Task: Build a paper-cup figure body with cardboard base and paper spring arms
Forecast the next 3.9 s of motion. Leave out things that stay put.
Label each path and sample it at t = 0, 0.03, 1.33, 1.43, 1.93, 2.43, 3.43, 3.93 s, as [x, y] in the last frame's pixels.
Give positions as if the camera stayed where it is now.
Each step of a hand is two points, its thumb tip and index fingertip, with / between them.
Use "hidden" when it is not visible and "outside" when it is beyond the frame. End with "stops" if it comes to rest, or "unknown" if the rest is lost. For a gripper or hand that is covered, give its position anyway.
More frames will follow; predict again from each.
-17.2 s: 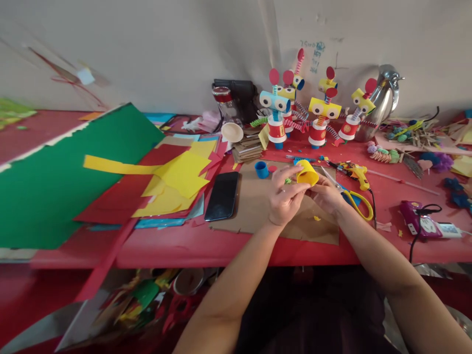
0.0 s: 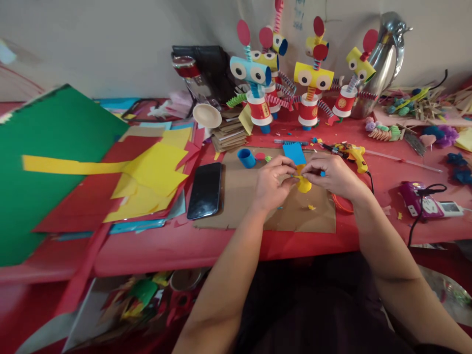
yellow paper tube: [303, 180] [303, 180] [302, 177] [302, 177] [300, 179] [299, 180] [302, 178] [294, 161]
left hand: [296, 175]/[298, 178] [296, 175]/[298, 177] [295, 170]/[300, 177] [294, 170]/[299, 179] [296, 173]/[300, 180] [295, 173]/[298, 179] [296, 173]/[297, 173] [291, 164]/[286, 166]
right hand: [304, 174]/[299, 179] [304, 174]/[299, 179] [305, 173]/[302, 180] [306, 173]/[303, 180] [308, 174]/[301, 181] [304, 175]/[299, 180] [305, 174]/[301, 170] [306, 165]/[298, 157]

